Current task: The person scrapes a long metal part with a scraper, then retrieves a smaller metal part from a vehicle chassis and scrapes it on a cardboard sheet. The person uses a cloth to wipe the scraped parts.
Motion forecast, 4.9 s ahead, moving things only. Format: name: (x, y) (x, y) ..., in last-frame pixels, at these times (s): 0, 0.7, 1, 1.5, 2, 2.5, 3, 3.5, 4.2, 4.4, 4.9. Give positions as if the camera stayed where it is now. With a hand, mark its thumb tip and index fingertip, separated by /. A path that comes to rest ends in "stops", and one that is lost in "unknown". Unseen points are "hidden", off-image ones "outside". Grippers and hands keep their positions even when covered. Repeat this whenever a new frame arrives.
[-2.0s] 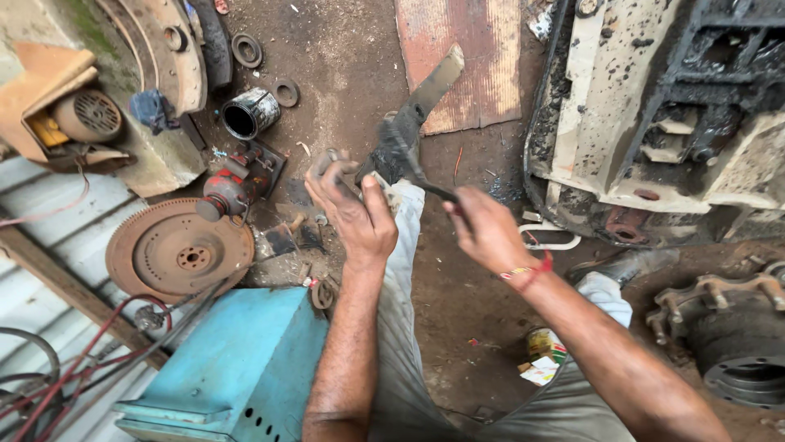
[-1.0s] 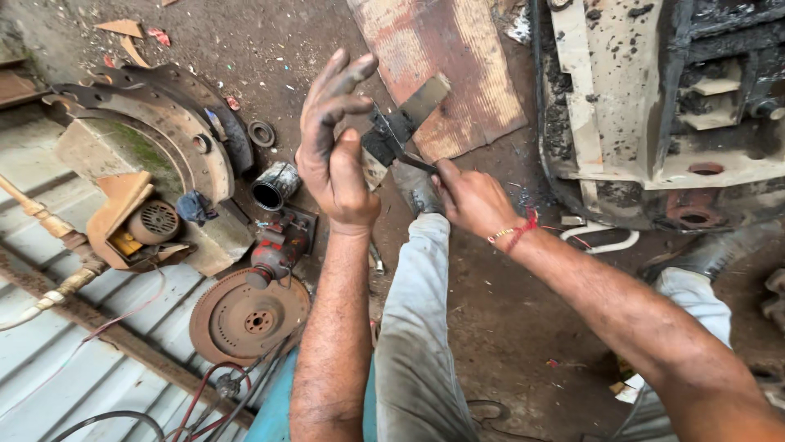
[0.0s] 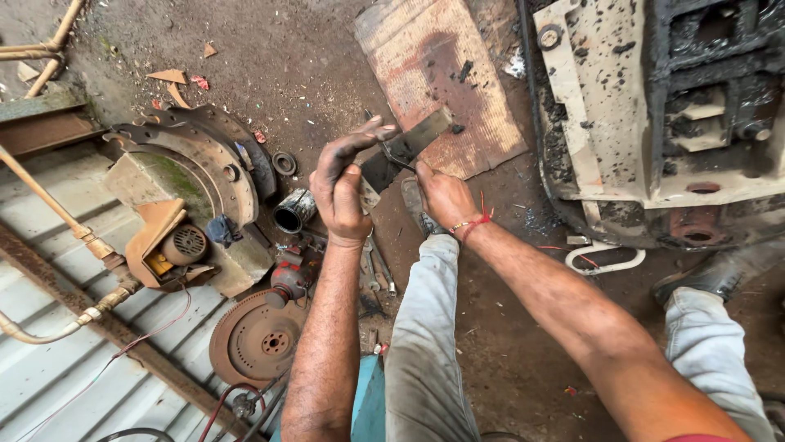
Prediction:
long bent flat metal bar: (395, 153) (405, 146) (412, 128) (419, 144) (420, 150) (422, 136) (422, 133) (424, 127) (437, 110) (438, 120) (432, 119)
dark metal scraper: (397, 158) (408, 140) (416, 164) (415, 141) (407, 154) (411, 146) (415, 152) (415, 146) (431, 114) (434, 115) (428, 112)
left hand: (356, 170)/(371, 136) (377, 154)/(398, 126) (383, 145)/(407, 121) (385, 153)/(406, 129) (375, 154)/(393, 118) (381, 149)/(399, 112) (377, 144)/(397, 108) (382, 154)/(399, 125) (366, 160)/(377, 143) (369, 155)/(382, 136) (375, 166)/(393, 149)
right hand: (420, 182)/(423, 173) (421, 158)/(430, 150) (436, 196)/(441, 183) (426, 158)/(428, 149) (430, 174)/(422, 148) (428, 173)/(428, 180) (429, 190)/(431, 177) (440, 172)/(437, 157) (459, 145)/(458, 135) (459, 144)/(458, 129) (462, 137)/(458, 117)

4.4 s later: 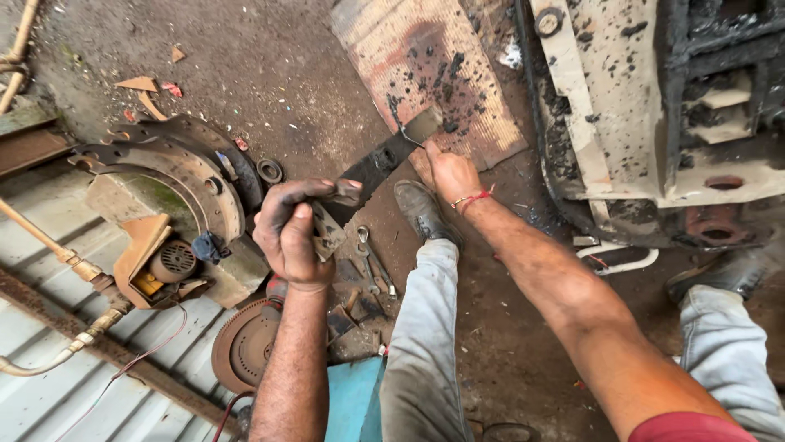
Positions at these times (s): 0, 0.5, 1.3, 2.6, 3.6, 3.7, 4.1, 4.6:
long bent flat metal bar: (374, 166) (360, 170) (357, 165) (333, 177) (299, 198) (297, 200) (291, 200) (291, 195)
dark metal scraper: (407, 136) (404, 131) (407, 184) (394, 189) (396, 182) (391, 177) (372, 160) (377, 129)
left hand: (302, 210)/(320, 186) (304, 224)/(326, 202) (312, 221)/(332, 202) (323, 220)/(343, 202) (304, 256)/(327, 258) (234, 218)/(253, 208) (187, 160)/(196, 152) (195, 177)/(213, 172)
right hand: (435, 163)/(433, 148) (441, 154)/(435, 134) (433, 204)/(434, 191) (425, 192)/(422, 183) (432, 204)/(432, 194) (433, 209)/(427, 198) (423, 167)/(410, 157) (405, 157)/(406, 149)

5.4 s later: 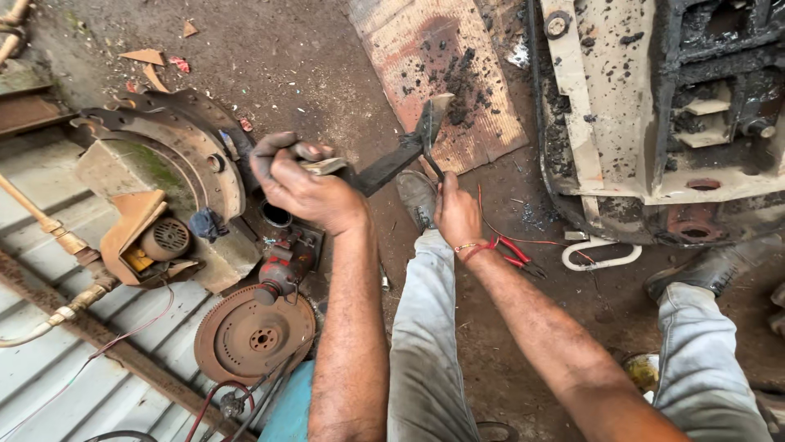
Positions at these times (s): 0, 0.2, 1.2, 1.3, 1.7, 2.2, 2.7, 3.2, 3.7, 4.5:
long bent flat metal bar: (383, 168) (387, 164) (379, 133) (377, 146) (389, 178) (383, 197) (390, 196) (377, 208) (425, 215) (463, 206)
dark metal scraper: (428, 147) (416, 168) (480, 145) (485, 159) (457, 173) (411, 226) (430, 179) (464, 115) (473, 244) (506, 222)
left hand: (280, 153)/(284, 139) (280, 150)/(286, 135) (350, 148)/(363, 127) (362, 166)/(357, 134) (409, 268)/(428, 226) (401, 287)/(401, 256) (401, 296)/(406, 269) (406, 295)/(385, 287) (438, 289)/(404, 268) (469, 302)/(435, 284)
right hand: (438, 185)/(446, 177) (434, 206)/(441, 200) (485, 176)/(491, 169) (496, 193)/(507, 191) (489, 204)/(492, 191) (474, 252)/(456, 226) (487, 202)/(478, 188) (483, 144)/(488, 135) (535, 253)/(506, 231) (574, 225)/(550, 213)

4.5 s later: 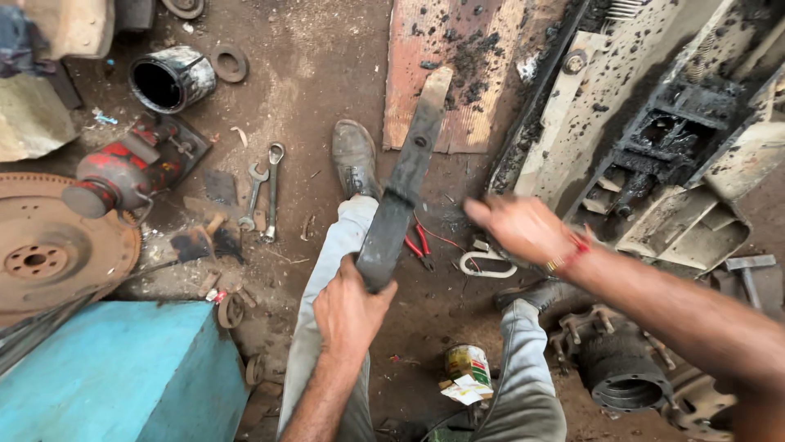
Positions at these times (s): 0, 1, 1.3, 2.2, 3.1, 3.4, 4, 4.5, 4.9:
long bent flat metal bar: (405, 182) (382, 182) (370, 183) (395, 184) (390, 183) (385, 183) (395, 180) (402, 186) (397, 182)
dark metal scraper: (435, 209) (452, 137) (436, 152) (397, 190) (376, 212) (388, 175) (403, 183) (416, 189) (394, 199)
left hand: (392, 282)/(352, 261) (370, 279)/(341, 270) (365, 277)/(365, 286) (376, 255)/(394, 264) (359, 239)/(385, 259) (365, 238)/(391, 263) (369, 248)/(396, 267) (380, 250)/(408, 270) (365, 250)/(396, 263)
right hand: (495, 219)/(478, 206) (474, 157)/(474, 149) (453, 162)/(452, 152) (439, 216)/(434, 205) (428, 227)/(419, 217) (427, 197)/(423, 190) (443, 223)/(433, 205) (452, 203)/(446, 190) (441, 210)/(434, 197)

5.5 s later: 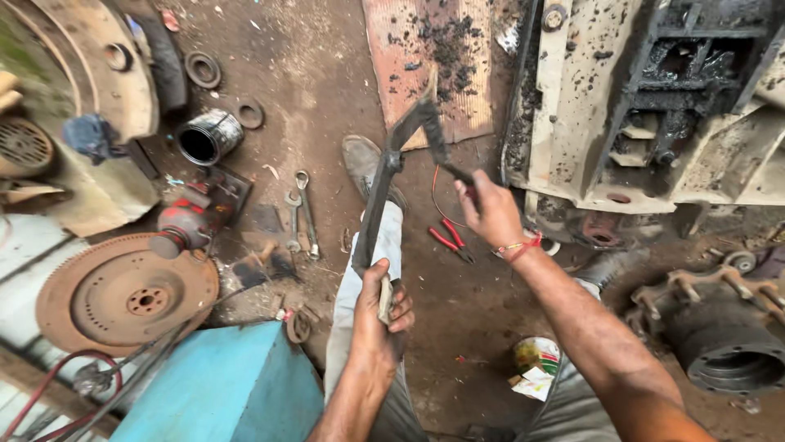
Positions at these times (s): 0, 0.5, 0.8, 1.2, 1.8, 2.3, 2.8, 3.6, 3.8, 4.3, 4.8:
long bent flat metal bar: (383, 187) (333, 182) (371, 139) (305, 119) (285, 269) (292, 391) outside (82, 331) (82, 317) hidden hidden
dark metal scraper: (439, 147) (510, 115) (536, 149) (528, 149) (534, 165) (517, 222) (433, 220) (493, 337) (449, 336) (447, 287) (418, 305)
maroon rag: hidden (520, 190) (531, 216) (539, 229) (551, 246) (567, 301) hidden hidden hidden hidden hidden
left hand: (383, 265)/(387, 279) (356, 268)/(334, 245) (366, 249)/(346, 237) (321, 184)/(277, 164) (303, 317)/(273, 310) (305, 423)/(285, 416) outside (32, 301)/(16, 298) (124, 313)/(125, 305) (250, 361)/(249, 371) (201, 329)/(147, 311)
right hand: (457, 189)/(467, 183) (503, 167)/(512, 165) (523, 189)/(526, 187) (516, 188)/(527, 190) (532, 203)/(546, 208) (528, 258)/(549, 255) (457, 255)/(481, 248) (488, 364)/(506, 355) (451, 364)/(471, 354) (445, 318)/(461, 300) (420, 337)/(431, 330)

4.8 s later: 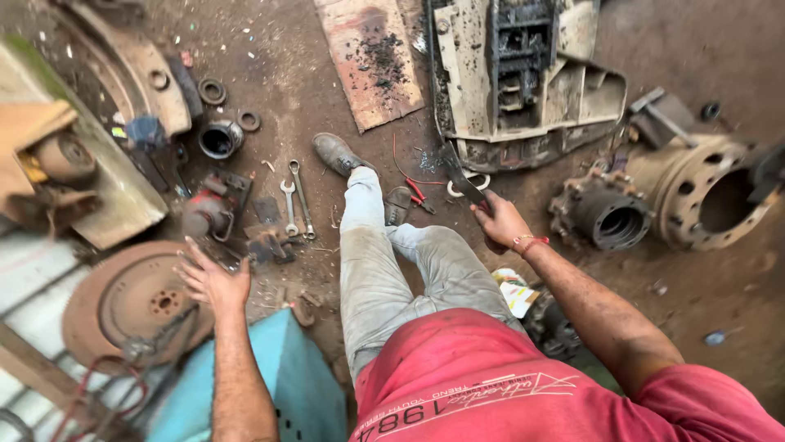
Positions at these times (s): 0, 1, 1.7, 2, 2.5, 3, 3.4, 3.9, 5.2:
dark metal scraper: (464, 180) (521, 154) (612, 134) (594, 99) (607, 88) (608, 86) (633, 75) (644, 135) (644, 123)
maroon rag: hidden hidden (598, 179) (575, 146) (586, 112) (602, 102) (623, 91) (630, 142) (643, 130)
purple cloth: hidden (643, 144) (643, 144) (643, 144) (643, 144) (643, 144) (643, 144) (643, 144) (700, 124)
left hand: (247, 265)/(191, 247) (360, 139)/(350, 133) (457, 163)/(452, 155) (449, 108)/(441, 111) (569, 32)/(561, 21) (560, 37)/(547, 28) (573, 27)/(545, 16) (609, 101)/(599, 93) (699, 111)/(695, 107)
right hand: (472, 209)/(479, 204) (528, 182)/(529, 179) (595, 160)/(604, 166) (577, 119)/(580, 130) (595, 93)/(591, 102) (605, 89)/(598, 96) (630, 80)/(620, 87) (639, 136)/(631, 137) (646, 125)/(638, 125)

